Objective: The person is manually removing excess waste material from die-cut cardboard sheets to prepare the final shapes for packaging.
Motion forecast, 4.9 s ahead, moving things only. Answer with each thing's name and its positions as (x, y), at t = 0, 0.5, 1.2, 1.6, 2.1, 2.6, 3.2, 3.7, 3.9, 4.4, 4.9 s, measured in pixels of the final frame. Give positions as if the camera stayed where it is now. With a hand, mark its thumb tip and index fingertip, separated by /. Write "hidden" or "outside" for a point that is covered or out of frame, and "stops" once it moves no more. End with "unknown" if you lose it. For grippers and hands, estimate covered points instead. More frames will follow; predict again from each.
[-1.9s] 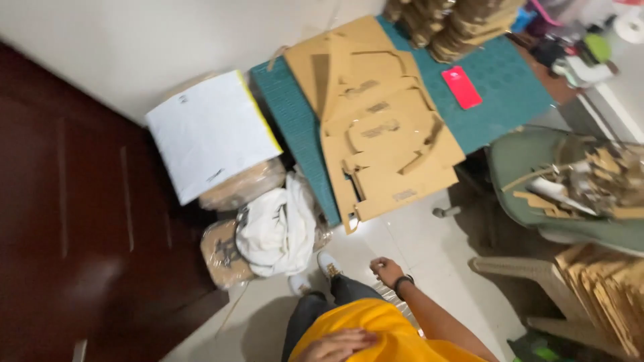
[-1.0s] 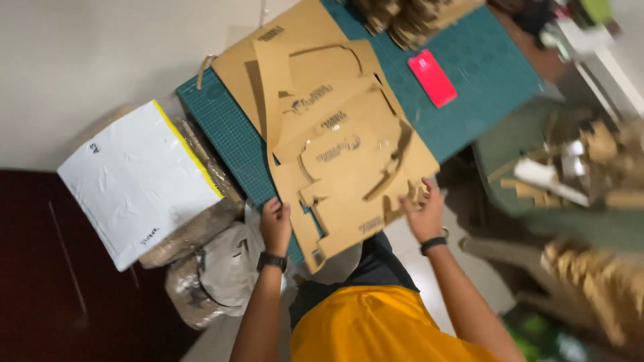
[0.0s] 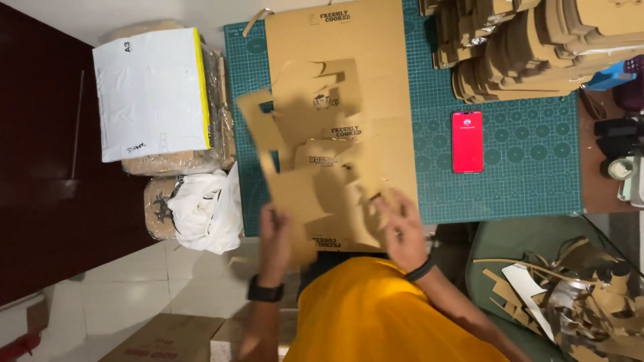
cardboard waste frame with silver backing: (312, 166) (346, 201) (459, 333) outside (502, 303) (618, 325) (612, 319) (605, 312) (605, 312) hidden hidden
die-cut cardboard box blank: (330, 201) (330, 201) (330, 201) (330, 201) (330, 201) (330, 201) (330, 201) (321, 196) (324, 204) (375, 267) (468, 285)
left hand: (285, 207)/(271, 198) (312, 239)/(299, 249) (397, 309)/(373, 249) (461, 330)/(459, 311) (446, 296)/(442, 241) (410, 294)/(401, 273) (381, 280)/(380, 277) (326, 235)/(336, 243) (323, 232)/(330, 232) (339, 305)/(334, 263) (438, 316)/(440, 268)
right hand: (397, 210)/(387, 200) (369, 261)/(362, 241) (441, 323)/(402, 280) outside/(443, 324) (481, 294)/(499, 276) (574, 337)/(602, 328) unknown

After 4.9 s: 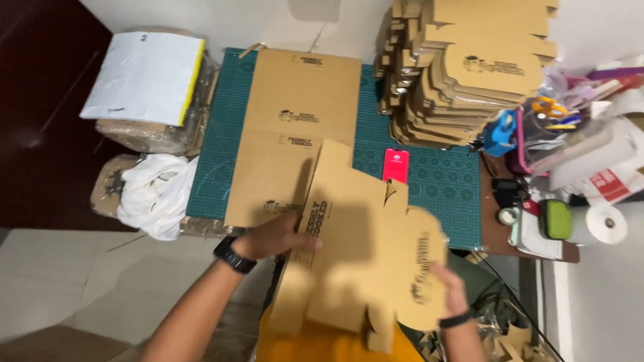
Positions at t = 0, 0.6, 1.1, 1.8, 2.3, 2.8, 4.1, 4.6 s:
die-cut cardboard box blank: (362, 251) (514, 92) (505, 29) (488, 55) stops
stack of printed cardboard sheets: (297, 134) (297, 134) (297, 134) (297, 134) (297, 134) (294, 133) (302, 114) (302, 113)
left hand: (322, 242)/(339, 224) (293, 245)/(300, 246) (277, 265)/(283, 258) (262, 234)/(258, 226) (238, 226)/(229, 219) (235, 199)/(237, 203) (260, 115)/(237, 105) (267, 95)/(250, 104)
right hand: (431, 266)/(417, 253) (570, 157)/(575, 119) (513, 61)/(514, 54) (412, 272)/(405, 268) (393, 335)/(391, 319) (378, 301)/(373, 301) (350, 102)/(353, 107) (345, 85)/(356, 107)

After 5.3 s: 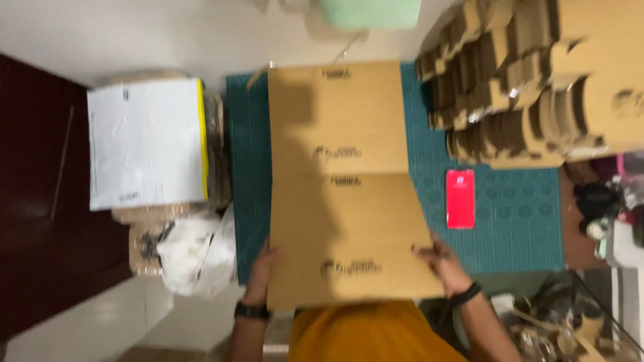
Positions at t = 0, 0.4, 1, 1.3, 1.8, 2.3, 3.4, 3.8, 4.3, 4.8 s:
left hand: (278, 246)/(284, 233) (285, 263)/(287, 255) (246, 211)/(273, 210) (237, 217)/(278, 203) (323, 217)/(293, 201) (327, 223)/(289, 196) (334, 272)/(313, 250) (325, 285)/(315, 282) (327, 278)/(315, 282) (331, 278)/(324, 280)
right hand: (416, 250)/(413, 227) (417, 251)/(420, 234) (465, 234)/(448, 197) (470, 200)/(450, 182) (473, 181)/(447, 174) (472, 188)/(447, 178) (351, 271)/(359, 271) (347, 305)/(353, 298) (349, 278)/(343, 271) (344, 277)/(355, 280)

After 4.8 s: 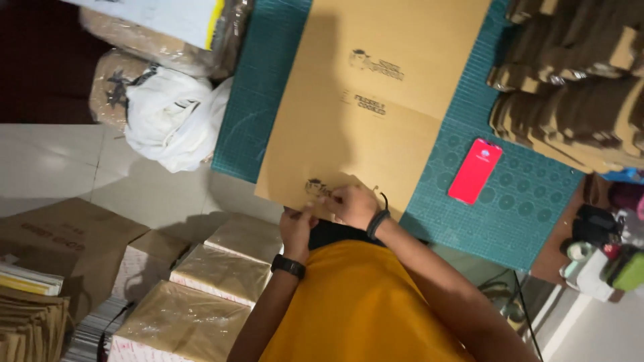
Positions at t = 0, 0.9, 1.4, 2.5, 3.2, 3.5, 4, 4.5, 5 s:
left hand: (313, 196)/(303, 198) (309, 202)/(308, 199) (272, 199)/(260, 197) (275, 170)/(259, 154) (289, 96)/(291, 98) (304, 115)/(293, 112) (300, 117)/(283, 114) (300, 110)/(285, 107) (307, 125)/(295, 113)
right hand: (326, 200)/(335, 209) (331, 196)/(348, 207) (402, 192)/(402, 183) (371, 208)/(392, 213) (390, 210)/(385, 215) (384, 195)/(393, 195) (294, 125)/(299, 135) (310, 106)/(303, 118) (308, 89)/(311, 113)

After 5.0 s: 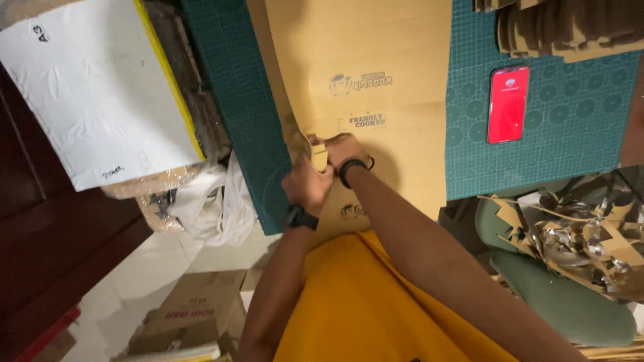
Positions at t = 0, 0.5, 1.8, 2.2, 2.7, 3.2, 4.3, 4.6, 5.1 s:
stack of printed cardboard sheets: (367, 107) (371, 111) (360, 120) (359, 122) (362, 129) (357, 136) (364, 124) (362, 117) (359, 119)
left hand: (326, 164)/(309, 158) (329, 167)/(315, 159) (305, 195)/(299, 182) (308, 193)/(302, 176) (309, 192)/(294, 175) (330, 201)/(321, 189) (320, 189)/(315, 185) (313, 186)/(311, 182) (309, 182)/(304, 178)
right hand: (309, 141)/(323, 154) (311, 143)/(328, 153) (292, 196)/(310, 186) (310, 184)/(318, 181) (333, 179)/(328, 175) (334, 177)/(333, 180) (328, 179)/(330, 173) (305, 182)/(317, 170) (308, 183)/(320, 175)

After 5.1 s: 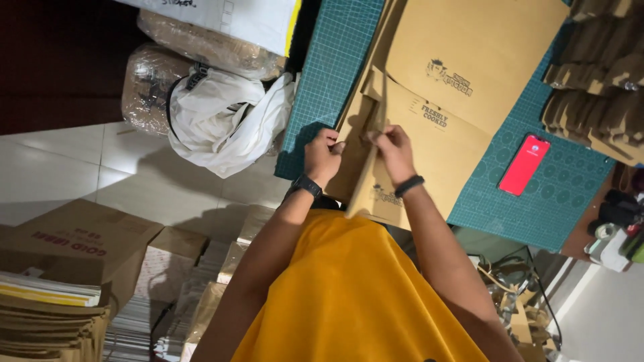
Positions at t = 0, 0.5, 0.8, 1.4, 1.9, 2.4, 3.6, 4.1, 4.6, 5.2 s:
left hand: (342, 145)/(337, 139) (345, 163)/(332, 134) (339, 157)/(334, 134) (374, 179)/(375, 151) (372, 173)/(366, 150) (347, 151)/(340, 147) (339, 135)/(337, 126) (339, 135)/(338, 126) (337, 135)/(344, 116) (337, 133)/(344, 118)
right hand: (367, 134)/(376, 135) (405, 138)/(406, 142) (382, 137)/(388, 137) (399, 137)/(400, 138) (398, 143)/(401, 140) (398, 143)/(401, 143) (345, 140)/(366, 141) (355, 133)/(368, 135) (343, 134)/(365, 135) (396, 165)/(400, 155)

